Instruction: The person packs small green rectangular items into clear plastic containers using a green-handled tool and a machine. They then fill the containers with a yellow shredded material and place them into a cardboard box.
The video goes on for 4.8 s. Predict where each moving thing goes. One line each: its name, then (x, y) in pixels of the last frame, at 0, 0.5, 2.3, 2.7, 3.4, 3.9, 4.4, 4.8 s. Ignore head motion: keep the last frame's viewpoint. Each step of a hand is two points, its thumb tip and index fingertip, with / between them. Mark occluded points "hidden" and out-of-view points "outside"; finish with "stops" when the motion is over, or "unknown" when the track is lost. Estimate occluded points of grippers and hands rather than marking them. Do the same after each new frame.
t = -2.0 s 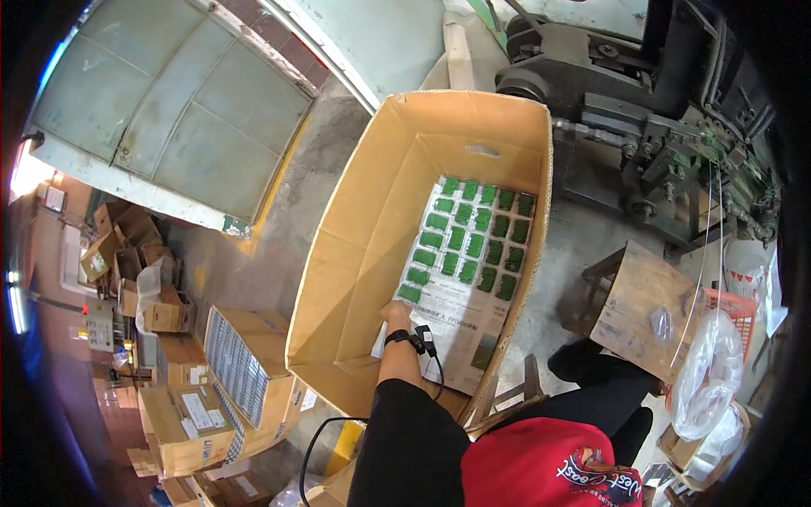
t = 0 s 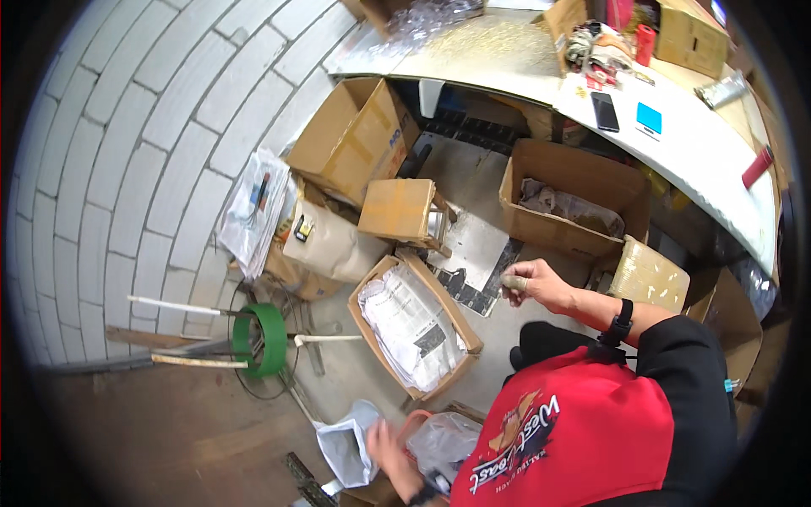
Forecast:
clear plastic container: hidden hidden hidden hidden (391, 50) (389, 54) (417, 66) (421, 73)
left hand: (391, 426)/(387, 421) (452, 156)/(446, 149) (276, 140)/(274, 143) (354, 75)/(355, 75) (391, 49)/(388, 48) (391, 51)/(386, 45) (411, 72)/(415, 67) (413, 70)/(410, 67)
right hand: (507, 282)/(506, 292) (454, 144)/(456, 156) (593, 102)/(601, 96) (555, 90)/(569, 87) (539, 88)/(553, 84) (531, 83)/(547, 81) (538, 86)/(551, 83) (474, 70)/(489, 65)

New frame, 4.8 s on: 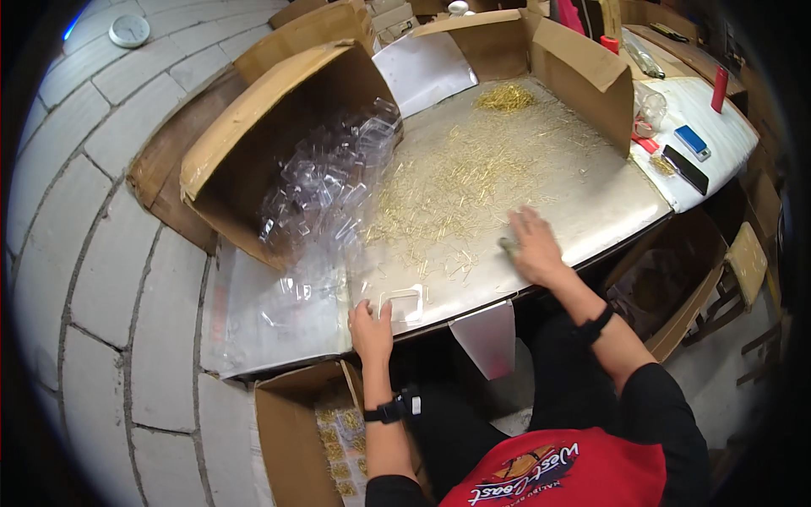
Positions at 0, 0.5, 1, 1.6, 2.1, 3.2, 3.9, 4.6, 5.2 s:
clear plastic container: (403, 304) (433, 355) (499, 376) (509, 384) (508, 391) (508, 382) (497, 401) (492, 395) (482, 389)
left hand: (387, 309)/(372, 304) (420, 355)/(410, 342) (480, 371)/(486, 365) (487, 373)/(501, 366) (494, 380)/(499, 376) (483, 366)/(500, 361) (478, 386)/(493, 385) (471, 370)/(492, 371) (466, 371)/(476, 363)
right hand: (507, 241)/(517, 213) (458, 259)/(455, 235) (445, 277)/(439, 255) (530, 342)/(511, 328) (472, 278)/(470, 250) (505, 340)/(487, 325) (522, 381)/(510, 368) (504, 390)/(493, 382) (489, 399)/(478, 369)

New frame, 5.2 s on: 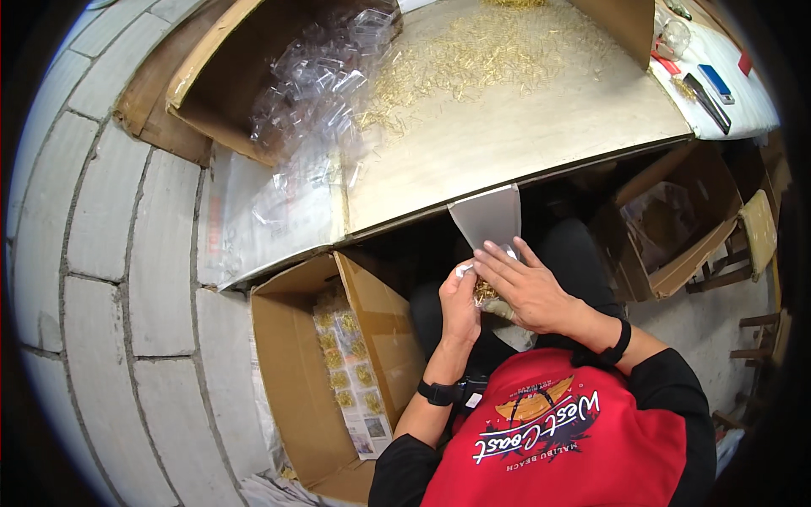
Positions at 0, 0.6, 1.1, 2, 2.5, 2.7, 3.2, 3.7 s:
clear plastic container: (485, 286) (492, 281) (489, 276) (493, 287) (479, 284) (481, 275) (482, 272) (450, 262)
left hand: (469, 266)/(480, 258) (470, 263)/(486, 255) (470, 265)/(482, 260) (473, 266)/(494, 263) (452, 264)/(473, 257) (454, 260)/(471, 254) (456, 259)/(470, 252) (409, 249)/(438, 239)
right hand: (492, 298)/(482, 262) (495, 285)/(485, 250) (507, 310)/(498, 293) (504, 280)/(500, 270) (485, 321)/(473, 270) (482, 313)/(472, 264) (493, 304)/(480, 261) (511, 253)/(505, 221)

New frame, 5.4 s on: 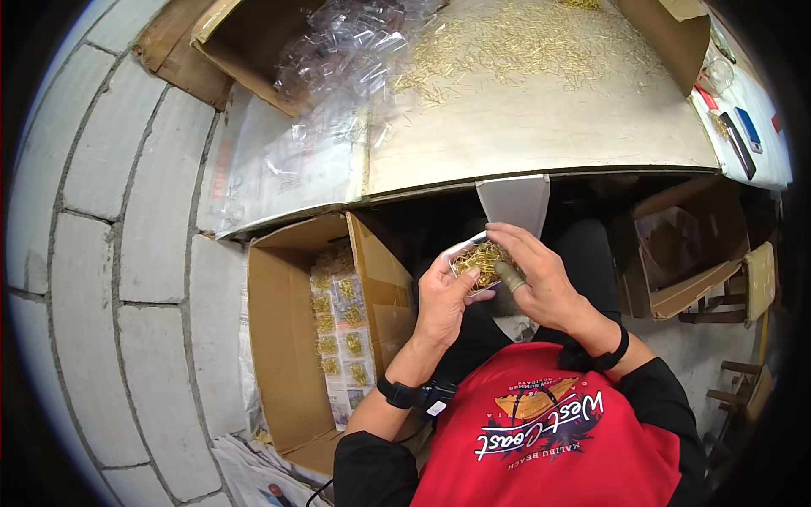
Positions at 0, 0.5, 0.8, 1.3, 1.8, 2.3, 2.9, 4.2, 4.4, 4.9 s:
clear plastic container: (479, 265) (471, 273) (441, 265) (264, 335) (334, 398) (326, 368) stops
clear plastic container: hidden hidden hidden hidden hidden hidden hidden (351, 138) (386, 153) (386, 159)
left hand: (477, 269)/(474, 246) (453, 259)/(468, 244) (426, 252)/(439, 239) (271, 332)/(280, 320) (352, 403)/(353, 399) (358, 404)/(356, 403) (316, 203)/(319, 204) (348, 151)/(343, 142) (386, 161)/(379, 144) (378, 155)/(373, 146)
right hand: (507, 271)/(494, 233) (492, 290)/(474, 251) (459, 298)/(440, 250) (514, 242)/(495, 211) (473, 231)/(440, 212) (468, 255)/(429, 240) (479, 132)/(475, 112) (528, 126)/(529, 101) (465, 140)/(466, 117) (412, 135)/(412, 130)

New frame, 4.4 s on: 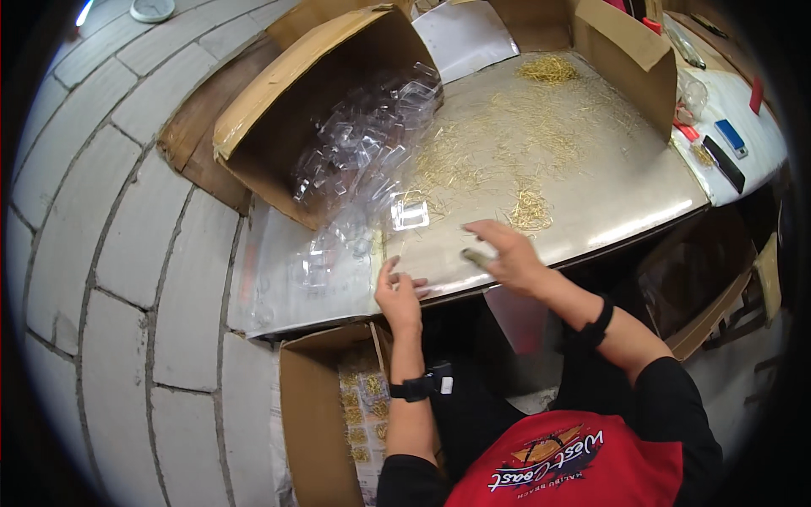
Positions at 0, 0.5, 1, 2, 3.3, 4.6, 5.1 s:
clear plastic container: (404, 267) (404, 272) (397, 262) (514, 370) (534, 365) (526, 366) (532, 364)
clear plastic container: hidden (408, 247) (395, 221) (384, 212) stops
left hand: (405, 275)/(397, 260) (397, 269)/(391, 260) (376, 266)/(359, 259) (498, 354)/(507, 351) (515, 350)/(529, 347) (512, 351)/(521, 349) (518, 357)/(528, 347)
right hand: (472, 253)/(470, 231) (426, 249)/(425, 243) (402, 247)/(398, 240) (496, 234)/(499, 205) (562, 346)/(543, 334) (497, 244)/(487, 229) (555, 343)/(541, 329)

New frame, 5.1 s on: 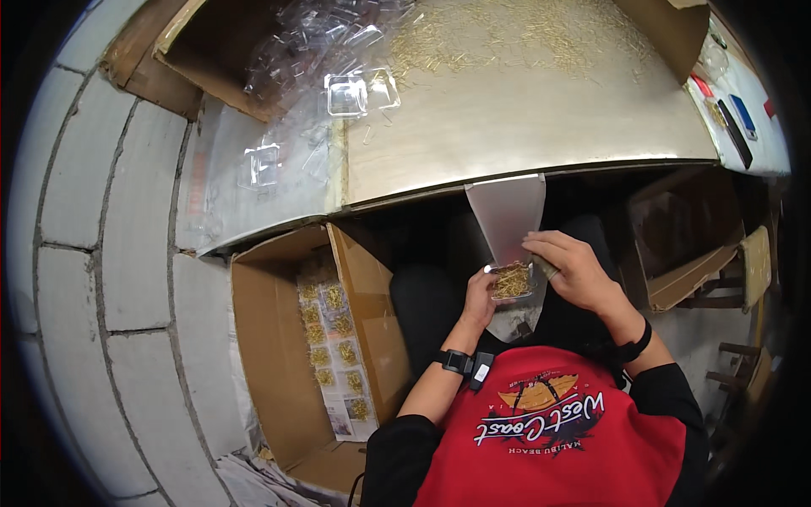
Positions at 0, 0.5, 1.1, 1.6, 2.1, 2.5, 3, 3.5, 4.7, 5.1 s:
clear plastic container: (511, 283) (484, 284) (487, 271) (490, 269) (492, 253) (471, 232) (454, 255) (275, 368) (352, 426) (310, 375)
left hand: (495, 273)/(507, 263) (468, 266)/(483, 262) (466, 249)/(480, 242) (466, 247)/(481, 241) (474, 243)/(479, 235) (473, 240)/(459, 214) (409, 248)/(435, 233) (260, 378)/(266, 368) (342, 419)/(346, 418) (267, 305)/(269, 303)
right hand: (544, 262)/(530, 243) (508, 282)/(500, 254) (502, 290)/(495, 251) (506, 282)/(492, 256) (521, 250)/(512, 212) (529, 259)/(535, 206) (466, 268)/(463, 206) (536, 221)/(529, 194) (508, 254)/(493, 236) (572, 33)/(577, 19)

